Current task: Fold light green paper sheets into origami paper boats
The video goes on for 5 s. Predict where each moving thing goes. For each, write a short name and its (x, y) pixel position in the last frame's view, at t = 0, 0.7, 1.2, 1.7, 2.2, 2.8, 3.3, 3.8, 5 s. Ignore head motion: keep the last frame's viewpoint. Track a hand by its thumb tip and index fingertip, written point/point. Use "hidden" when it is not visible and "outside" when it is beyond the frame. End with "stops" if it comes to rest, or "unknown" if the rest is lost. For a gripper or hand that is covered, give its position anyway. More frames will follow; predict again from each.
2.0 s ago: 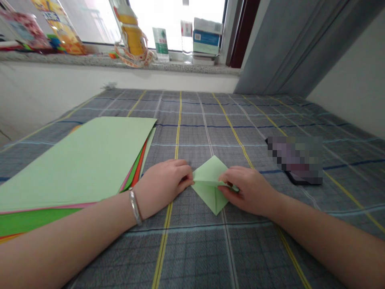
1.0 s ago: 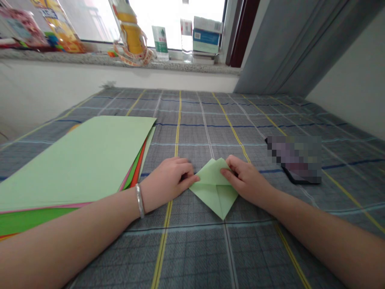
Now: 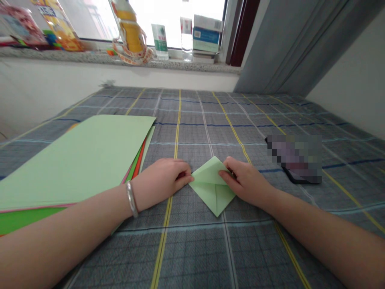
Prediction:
left hand: (192, 179)/(187, 181) (194, 176)/(185, 177) (200, 171)/(204, 164) (223, 209)/(230, 166) (222, 206)/(234, 175) (221, 204)/(234, 179) (222, 205)/(235, 182) (222, 205)/(234, 181) (190, 178)/(185, 180)
right hand: (221, 173)/(228, 177) (221, 168)/(228, 174) (220, 168)/(227, 173) (225, 168)/(222, 170) (229, 181)/(240, 184) (238, 186)/(244, 190) (239, 184)/(246, 186) (239, 185)/(240, 183) (224, 177)/(225, 170)

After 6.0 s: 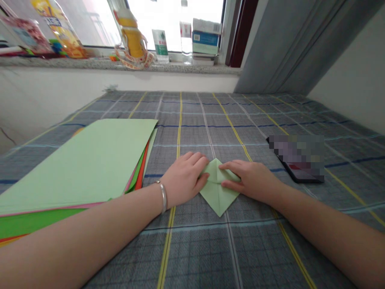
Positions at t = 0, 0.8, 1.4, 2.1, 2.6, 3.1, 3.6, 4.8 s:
left hand: (207, 174)/(208, 169) (213, 180)/(220, 159) (223, 177)/(222, 158) (220, 182)/(222, 158) (211, 181)/(217, 158) (199, 178)/(208, 153) (190, 178)/(208, 159) (210, 175)/(213, 159)
right hand: (223, 182)/(221, 170) (223, 176)/(220, 167) (223, 174)/(224, 168) (225, 182)/(222, 167) (231, 184)/(223, 167) (236, 185)/(224, 157) (240, 186)/(225, 161) (224, 170)/(225, 166)

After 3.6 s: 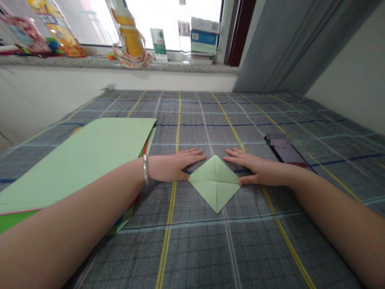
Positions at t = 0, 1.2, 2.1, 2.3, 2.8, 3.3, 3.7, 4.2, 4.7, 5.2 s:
folded light green origami paper: (215, 181) (216, 182) (221, 154) (222, 153) (216, 156) (226, 176) (217, 149) (220, 152) (215, 165) (214, 171)
left hand: (189, 176)/(207, 157) (209, 173)/(211, 157) (209, 172)/(223, 157) (206, 174)/(225, 158) (200, 163)/(218, 153) (213, 181)/(231, 181) (200, 150)/(202, 148) (198, 150)/(201, 139) (200, 156)/(202, 155) (199, 163)/(204, 153)
right hand: (238, 184)/(223, 159) (222, 168)/(224, 164) (230, 151)/(236, 152) (230, 152)/(234, 151) (227, 162)/(223, 159) (225, 171)/(221, 166) (229, 156)/(225, 161) (241, 148)/(237, 145) (230, 159)/(227, 153) (229, 164)/(226, 161)

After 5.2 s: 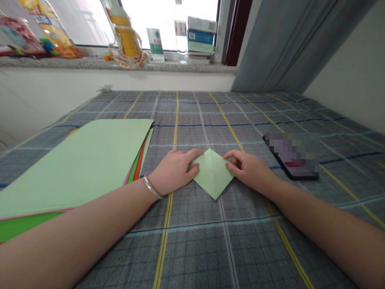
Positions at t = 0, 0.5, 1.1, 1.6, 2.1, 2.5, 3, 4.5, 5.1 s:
folded light green origami paper: (212, 173) (214, 175) (214, 174) (214, 170) (212, 165) (213, 165) (214, 165) stops
left hand: (197, 164)/(202, 154) (196, 167)/(205, 162) (205, 194)/(208, 173) (205, 180)/(202, 179) (203, 169)/(197, 172) (203, 167)/(196, 170) (204, 168)/(198, 172) (206, 173)/(199, 172) (199, 177)/(190, 177)
right hand: (227, 165)/(224, 162) (229, 167)/(223, 162) (231, 175)/(215, 169) (226, 184)/(220, 175) (226, 173)/(225, 175) (225, 170)/(225, 173) (226, 170)/(227, 174) (223, 166)/(228, 169) (223, 165)/(228, 169)

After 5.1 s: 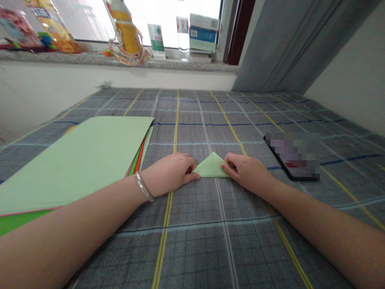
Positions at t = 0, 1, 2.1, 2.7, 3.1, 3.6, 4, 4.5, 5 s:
left hand: (199, 177)/(190, 176) (197, 173)/(187, 176) (191, 175)/(185, 176) (197, 177)/(187, 172) (202, 170)/(193, 169) (205, 170)/(211, 158) (207, 170)/(214, 157) (210, 171)/(211, 160) (211, 171)/(213, 158)

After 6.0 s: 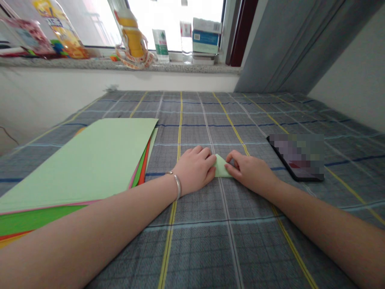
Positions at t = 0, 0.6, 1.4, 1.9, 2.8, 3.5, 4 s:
left hand: (217, 168)/(212, 165) (221, 171)/(220, 159) (222, 174)/(220, 157) (217, 175)/(220, 157) (201, 174)/(206, 163) (203, 167)/(199, 168) (205, 164)/(196, 167)
right hand: (227, 165)/(230, 164) (228, 165)/(230, 164) (227, 177)/(228, 175) (230, 177)/(232, 181) (241, 177)/(241, 180) (234, 171)/(232, 164) (229, 166)/(240, 171)

